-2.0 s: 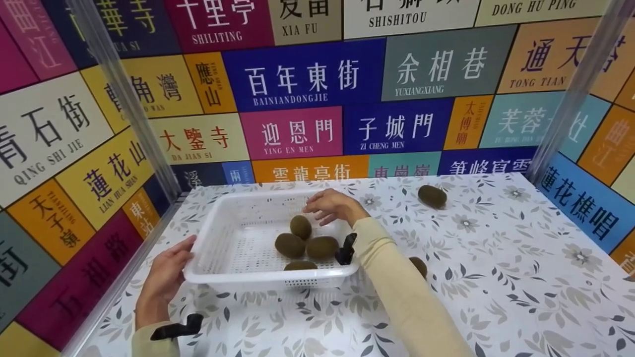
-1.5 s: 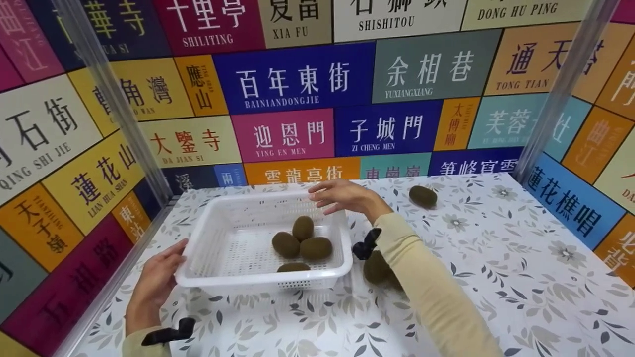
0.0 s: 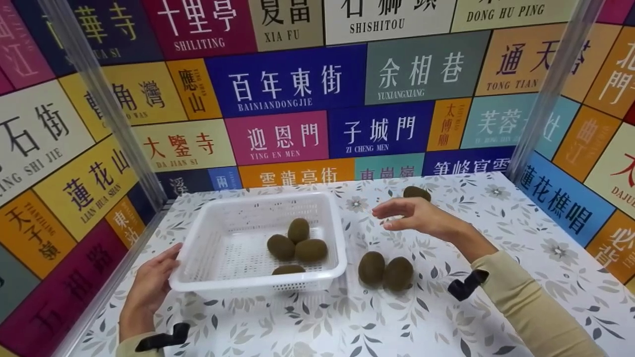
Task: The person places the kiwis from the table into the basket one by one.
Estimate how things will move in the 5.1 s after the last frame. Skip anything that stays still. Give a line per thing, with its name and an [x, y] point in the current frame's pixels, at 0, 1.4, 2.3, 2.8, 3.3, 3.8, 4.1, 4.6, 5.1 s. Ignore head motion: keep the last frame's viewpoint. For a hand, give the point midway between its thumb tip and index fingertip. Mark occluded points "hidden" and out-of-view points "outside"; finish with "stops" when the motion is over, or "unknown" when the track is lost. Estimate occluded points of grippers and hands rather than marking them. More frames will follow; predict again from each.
brown kiwi: [398, 274] [398, 274] [399, 275] [402, 274] [401, 260] [391, 248] [383, 240] [361, 230] [343, 225]
right hand: [386, 216] [405, 257] [405, 267] [410, 269] [411, 255] [401, 242] [390, 233] [368, 225] [348, 219]

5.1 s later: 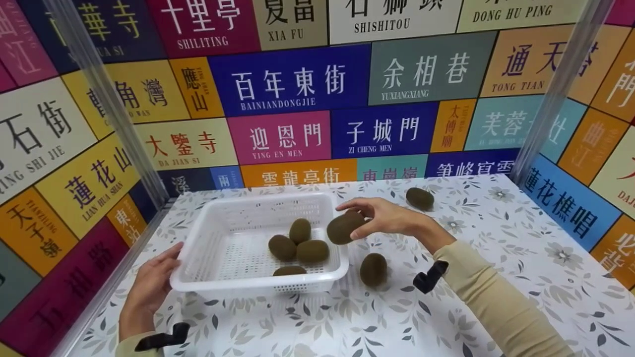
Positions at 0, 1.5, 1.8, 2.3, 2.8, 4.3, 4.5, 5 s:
brown kiwi: [345, 227] [273, 236] [266, 241] [260, 254] [260, 272] stops
right hand: [351, 220] [280, 232] [273, 236] [265, 244] [262, 233] [351, 224] [360, 227] [370, 247]

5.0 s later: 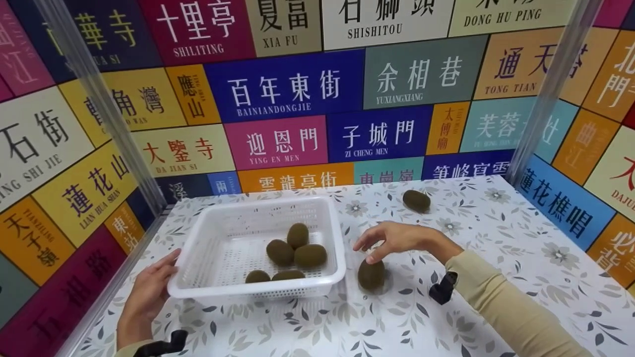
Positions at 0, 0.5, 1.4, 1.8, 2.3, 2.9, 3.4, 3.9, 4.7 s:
brown kiwi: [371, 274] [371, 274] [372, 275] [372, 274] [368, 255] [357, 237] [334, 223] [310, 218] [284, 228]
right hand: [368, 250] [375, 259] [376, 267] [376, 269] [372, 246] [367, 225] [348, 211] [327, 206] [296, 213]

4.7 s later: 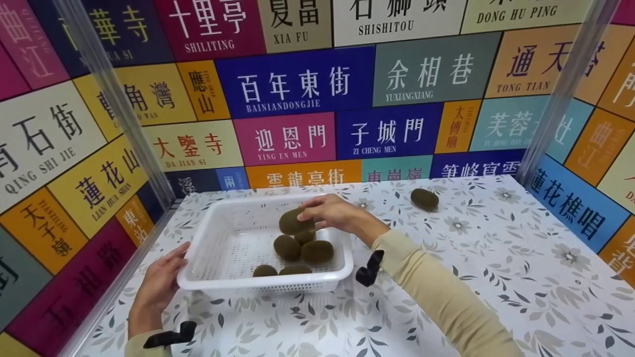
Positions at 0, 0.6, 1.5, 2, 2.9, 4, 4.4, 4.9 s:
brown kiwi: [297, 221] [273, 233] [245, 257] stops
right hand: [304, 209] [280, 222] [267, 225] [268, 213] [351, 185] [429, 185] [432, 189] [436, 195]

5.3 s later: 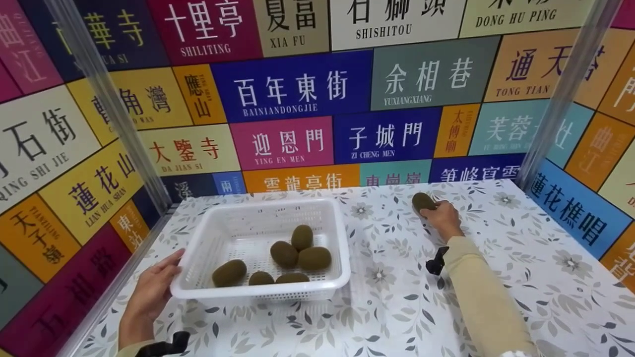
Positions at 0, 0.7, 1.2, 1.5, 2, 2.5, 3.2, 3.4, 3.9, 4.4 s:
brown kiwi: [424, 204] [418, 197] [407, 189] [396, 184] [381, 182] [358, 182] [321, 190] [313, 193] [287, 204] [275, 229]
right hand: [435, 203] [432, 192] [420, 181] [410, 174] [395, 171] [371, 171] [335, 178] [327, 180] [298, 192] [283, 218]

